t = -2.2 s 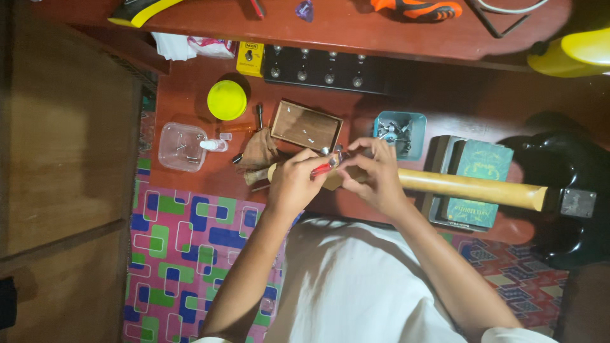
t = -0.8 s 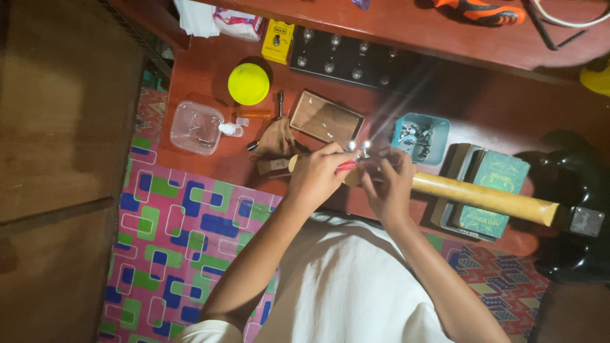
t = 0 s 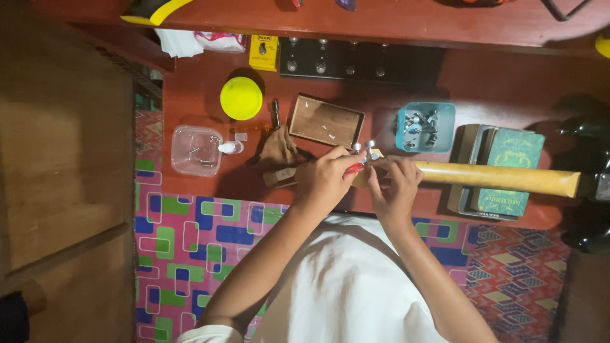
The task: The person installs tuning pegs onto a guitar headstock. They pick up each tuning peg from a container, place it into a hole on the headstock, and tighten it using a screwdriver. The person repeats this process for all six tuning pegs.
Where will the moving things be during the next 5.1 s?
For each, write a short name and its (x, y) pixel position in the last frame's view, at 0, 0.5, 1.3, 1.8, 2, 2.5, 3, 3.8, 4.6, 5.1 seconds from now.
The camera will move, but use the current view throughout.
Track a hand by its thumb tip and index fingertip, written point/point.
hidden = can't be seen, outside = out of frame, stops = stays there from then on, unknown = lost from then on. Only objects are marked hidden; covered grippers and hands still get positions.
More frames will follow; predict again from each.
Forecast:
red-handled screwdriver: (354, 169) (354, 169) (353, 170) (354, 168) (357, 168) (383, 173) (456, 175) (438, 164) (448, 156) (401, 164)
left hand: (357, 171)/(364, 165) (354, 169)/(368, 159) (353, 171)/(366, 160) (351, 171)/(365, 159) (350, 177)/(360, 169) (356, 174)/(360, 171) (363, 168)/(366, 160) (360, 170)/(364, 161) (353, 171)/(359, 166) (342, 171)/(352, 171)
right hand: (369, 168)/(371, 163) (371, 168)/(373, 163) (369, 173)/(368, 166) (376, 172)/(380, 163) (349, 169)/(362, 160) (382, 180)/(390, 170) (480, 171)/(470, 161) (455, 164)/(448, 153) (439, 160)/(434, 158) (372, 180)/(373, 159)

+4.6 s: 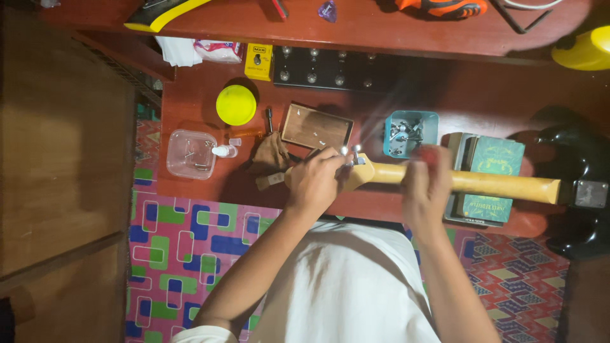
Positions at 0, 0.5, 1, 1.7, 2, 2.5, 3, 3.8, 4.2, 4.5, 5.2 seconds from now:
red-handled screwdriver: (428, 156) (387, 167) (389, 160) (375, 169) (375, 171) (371, 175) (367, 175) (370, 174) (409, 180) (411, 171) (409, 169)
left hand: (341, 173)/(347, 168) (331, 174)/(340, 173) (336, 171)/(347, 167) (342, 170)/(347, 166) (344, 170)/(348, 166) (342, 169)/(348, 166) (342, 166)/(349, 160) (348, 169)/(355, 158) (350, 168)/(353, 157) (347, 172)/(348, 166) (349, 169)/(350, 167)
right hand: (420, 160)/(415, 158) (360, 183)/(360, 162) (360, 182)/(362, 171) (360, 177)/(367, 178) (362, 172)/(367, 180) (360, 172)/(360, 176) (356, 175)/(364, 169) (360, 183)/(367, 174) (409, 167)/(393, 163) (421, 158)/(400, 173) (417, 158)/(401, 170)

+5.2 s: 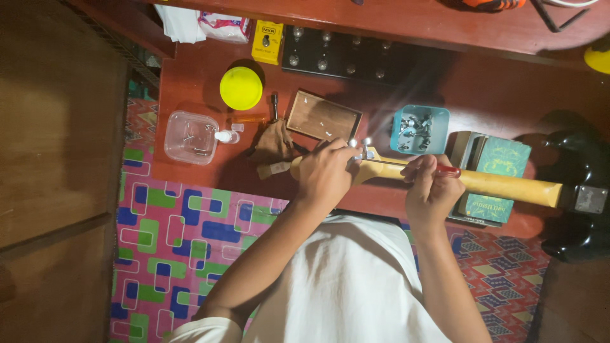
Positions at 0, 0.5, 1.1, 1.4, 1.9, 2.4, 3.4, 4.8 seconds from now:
red-handled screwdriver: (421, 168) (403, 160) (406, 159) (409, 157) (407, 159) (408, 160) (410, 156) (400, 158)
left hand: (357, 164)/(358, 161) (356, 160)/(367, 151) (408, 168)/(413, 154) (370, 175)/(367, 138) (356, 165)/(361, 150) (357, 162)/(359, 150) (358, 164)/(359, 150) (409, 168)/(414, 152)
right hand: (432, 156)/(412, 168) (395, 153)/(401, 165) (390, 163)/(392, 162) (394, 158)/(396, 164) (399, 159)/(400, 160) (406, 156)/(401, 160) (412, 148)/(403, 159) (396, 167)/(391, 159)

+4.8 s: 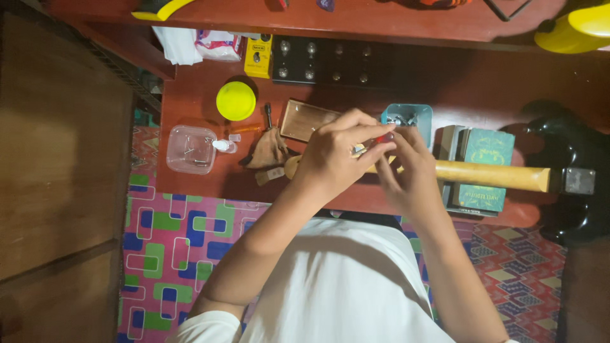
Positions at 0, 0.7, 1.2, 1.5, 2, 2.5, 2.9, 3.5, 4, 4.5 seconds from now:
red-handled screwdriver: (381, 140) (379, 138) (383, 128) (385, 132) (376, 127) (370, 136) (379, 143) (371, 137) (334, 97) (325, 134)
left hand: (389, 147)/(392, 132) (393, 143)/(397, 131) (398, 130)/(404, 112) (409, 132)/(411, 117) (392, 129)/(394, 113) (383, 138)/(383, 124) (381, 149)/(387, 123) (382, 143)/(386, 119) (335, 102)/(347, 82) (339, 139)/(336, 135)
right hand: (379, 151)/(374, 144) (378, 139)/(389, 137) (373, 148)/(378, 130) (388, 134)/(401, 133) (372, 139)/(376, 136) (372, 148)/(379, 135) (374, 146)/(380, 149) (368, 148)/(372, 139) (418, 126)/(420, 122) (393, 133)/(390, 128)

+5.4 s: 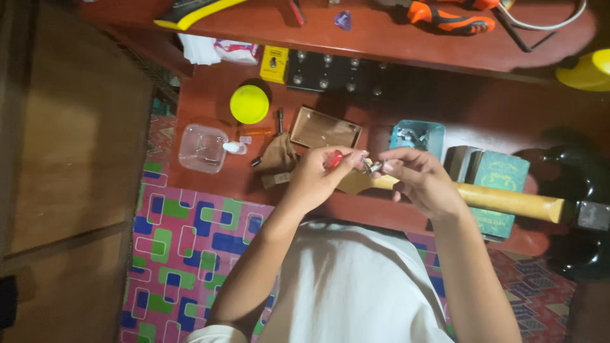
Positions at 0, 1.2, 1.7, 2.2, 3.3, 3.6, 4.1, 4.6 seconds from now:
red-handled screwdriver: (333, 160) (313, 167) (321, 171) (323, 169) (332, 181) (329, 180) (327, 187) (324, 191)
chrome tuning peg: (373, 168) (337, 161) (340, 166) (341, 165) (339, 159) stops
left hand: (357, 157)/(364, 154) (342, 163)/(338, 161) (344, 170)/(341, 167) (340, 170)/(332, 168) (342, 177)/(341, 164) (337, 176)/(343, 163) (341, 176)/(347, 166) (359, 181)/(358, 179)
right hand: (383, 168)/(379, 156) (341, 154)/(335, 150) (344, 157)/(341, 155) (340, 158)/(338, 153) (419, 156)/(422, 161) (419, 151)/(422, 160) (406, 151)/(408, 144) (361, 188)/(363, 181)

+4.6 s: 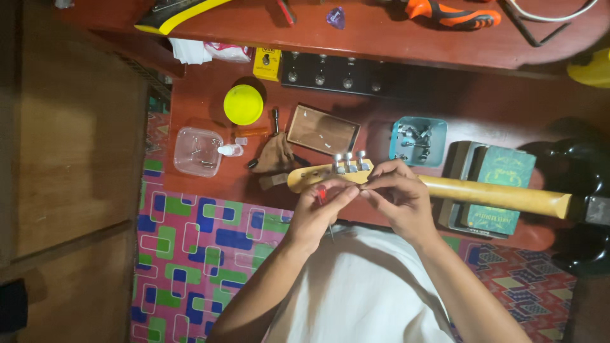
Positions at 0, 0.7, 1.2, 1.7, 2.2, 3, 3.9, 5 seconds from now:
red-handled screwdriver: (323, 198) (322, 192) (324, 180) (327, 180) (326, 180) (324, 180) (313, 180) (412, 178)
left hand: (359, 187)/(358, 184) (340, 182)/(345, 172) (326, 178)/(339, 167) (327, 179)/(339, 168) (325, 178)/(337, 170) (327, 178)/(338, 168) (336, 192)/(332, 159) (339, 176)/(347, 173)
right hand: (362, 193)/(364, 186) (366, 184)/(368, 181) (353, 178)/(356, 174) (352, 184)/(356, 179) (352, 185)/(357, 179) (356, 186)/(353, 178) (359, 194)/(361, 181) (424, 174)/(419, 170)

